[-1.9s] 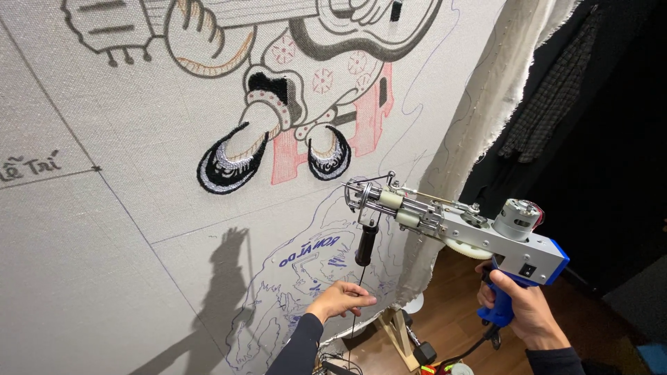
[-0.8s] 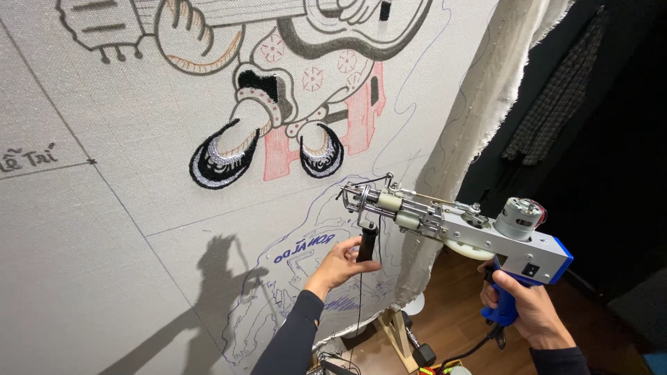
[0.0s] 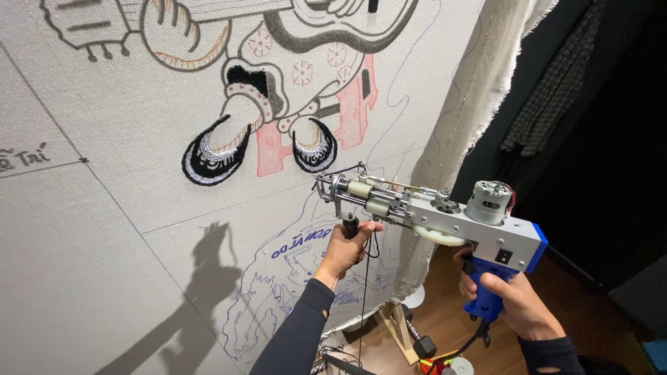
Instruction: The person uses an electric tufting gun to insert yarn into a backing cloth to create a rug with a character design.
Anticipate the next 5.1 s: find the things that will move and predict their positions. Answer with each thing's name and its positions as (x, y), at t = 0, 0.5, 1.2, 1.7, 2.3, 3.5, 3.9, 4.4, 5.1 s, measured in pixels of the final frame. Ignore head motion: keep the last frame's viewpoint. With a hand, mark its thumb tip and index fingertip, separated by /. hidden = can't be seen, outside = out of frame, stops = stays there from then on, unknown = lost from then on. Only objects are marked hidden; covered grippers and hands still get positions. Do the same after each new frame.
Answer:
silver and blue tufting gun: (448, 221) (441, 241) (413, 256) (402, 265) (366, 278) (339, 277) (332, 275) (338, 273) (306, 267)
black yarn strand: (366, 271) (367, 264) (426, 211) (412, 198) (397, 167) (374, 242) (384, 242) (376, 241) (378, 245)
left hand: (373, 224)/(380, 230) (369, 225)/(366, 231) (359, 226)/(353, 232) (361, 234)/(363, 237) (362, 234)/(382, 227) (364, 240)/(381, 231) (361, 240)/(379, 230) (364, 240)/(379, 229) (357, 239)/(376, 228)
right hand: (486, 277)/(460, 261) (391, 286)/(381, 269) (428, 202)/(422, 201) (415, 167)/(401, 169) (415, 113)/(399, 111) (387, 235)/(379, 225) (393, 226)/(390, 227) (385, 231)/(381, 229) (382, 232)/(377, 226)

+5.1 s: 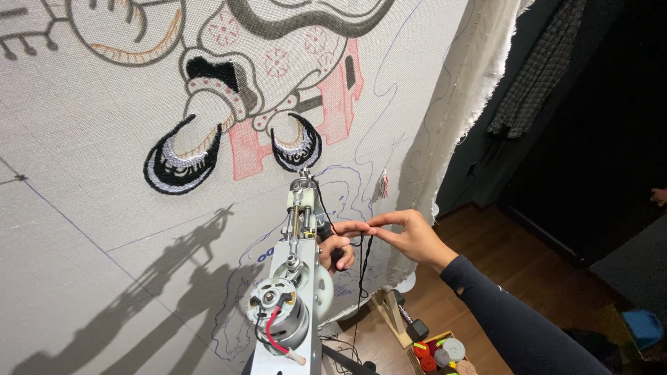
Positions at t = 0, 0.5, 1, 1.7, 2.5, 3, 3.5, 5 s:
silver and blue tufting gun: (292, 276) (273, 271) (274, 275) (268, 288) (271, 295) (287, 291) (358, 247) (410, 172)
black yarn strand: (368, 248) (371, 246) (367, 253) (396, 240) (387, 231) (359, 261) (336, 277) (333, 255)
left hand: (345, 243)/(365, 229) (340, 240)/(363, 229) (345, 242)/(367, 231) (342, 243)/(363, 232) (338, 245)/(361, 232) (337, 243)/(359, 230) (314, 221)/(319, 218) (330, 174)/(329, 195)
right hand: (372, 234)/(366, 228) (383, 233)/(376, 225) (379, 231)/(367, 224) (420, 225)/(423, 225) (415, 230)/(419, 233) (429, 243)/(431, 234) (443, 362)/(388, 309) (423, 231)/(418, 232)

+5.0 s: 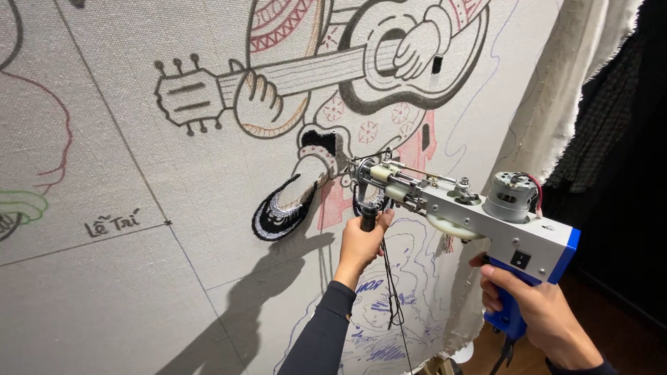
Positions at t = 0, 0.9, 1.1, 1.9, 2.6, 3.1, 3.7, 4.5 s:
silver and blue tufting gun: (467, 214) (453, 209) (452, 210) (450, 207) (416, 198) (411, 197) (416, 192) (424, 185)
black yarn strand: (391, 286) (376, 283) (376, 283) (376, 281) (361, 268) (359, 264) (361, 255) (365, 244)
left hand: (391, 211)/(386, 230) (377, 206)/(368, 234) (377, 205)/(367, 235) (375, 204)/(368, 233) (361, 192)/(358, 209) (360, 192)/(358, 198) (362, 189)/(359, 194) (367, 182)/(362, 187)
right hand: (483, 268)/(476, 269) (468, 263)/(461, 263) (466, 262)/(458, 262) (465, 259)/(458, 259) (414, 242)/(416, 245) (407, 242)/(415, 249) (410, 235)/(417, 243) (419, 232)/(428, 236)

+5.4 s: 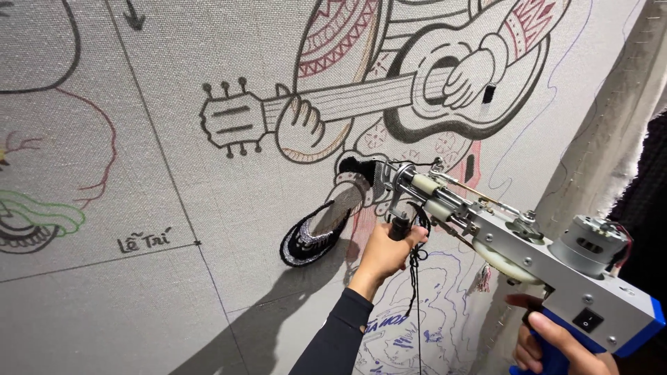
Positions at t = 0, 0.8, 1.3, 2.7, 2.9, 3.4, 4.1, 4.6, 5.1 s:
silver and blue tufting gun: (516, 250) (507, 262) (449, 278) (389, 260) (405, 249) (303, 251) (130, 354) (219, 338) (321, 321)
black yarn strand: (414, 273) (412, 315) (382, 323) (335, 335) (359, 334) (371, 315) outside (526, 267) (520, 282)
left hand: (423, 230)/(423, 236) (423, 255)/(429, 261) (379, 259)/(386, 272) (327, 268)/(335, 270) (347, 261)/(357, 264) (271, 275)/(272, 286) outside (201, 359)/(200, 368) (284, 327)/(276, 339)
right hand: (534, 317)/(519, 303) (530, 328)/(520, 315) (581, 272)/(491, 265) (368, 295)/(360, 277) (368, 369)/(358, 328) (489, 337)/(490, 352) (598, 366)/outside (601, 150)/(564, 155) (550, 149)/(553, 162)

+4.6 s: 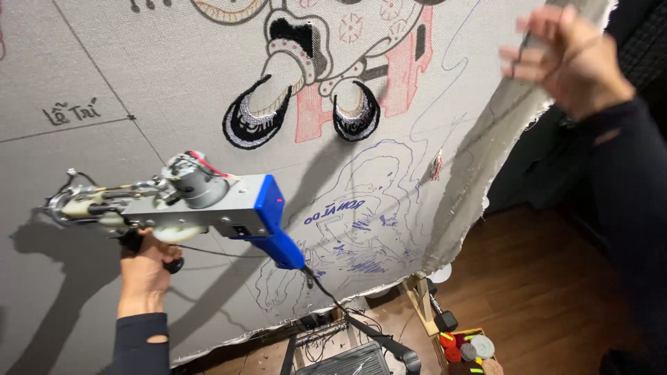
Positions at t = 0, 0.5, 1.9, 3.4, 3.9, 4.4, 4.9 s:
silver and blue tufting gun: (172, 211) (270, 202) (435, 166) (471, 157) (471, 143) (456, 140) (451, 138)
black yarn strand: (459, 141) (452, 158) (351, 220) (363, 215) (355, 213) (349, 204) (350, 203)
left hand: (157, 227)/(154, 233) (234, 205)/(227, 215) (363, 162)/(370, 169) (385, 165)/(389, 169) (382, 149)/(388, 154) (378, 141)/(374, 156) (377, 139)/(371, 156)
right hand: (569, 4)/(531, 18) (512, 5)/(517, 27) (459, 201)/(443, 205) (489, 194)/(473, 202) (488, 182)/(468, 195) (471, 177)/(454, 190) (468, 176)/(451, 190)

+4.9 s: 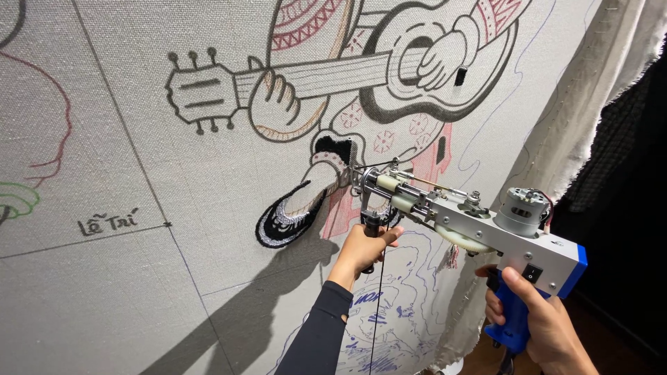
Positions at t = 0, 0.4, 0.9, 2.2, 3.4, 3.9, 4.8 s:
silver and blue tufting gun: (475, 229) (473, 227) (453, 218) (429, 211) (441, 200) (460, 206) (473, 241)
black yarn strand: (379, 294) (377, 293) (372, 281) (375, 264) (357, 255) (373, 268) (388, 290)
left hand: (402, 229)/(393, 243) (400, 229)/(394, 239) (387, 215)/(383, 223) (375, 200)/(370, 198) (379, 187)/(376, 189) (390, 199)/(382, 191) (400, 229)/(402, 232)
right hand: (504, 269)/(483, 278) (500, 266)/(480, 277) (471, 258)/(458, 271) (438, 253)/(430, 260) (450, 247)/(440, 259) (481, 259)/(465, 257) (500, 295)/(479, 292)

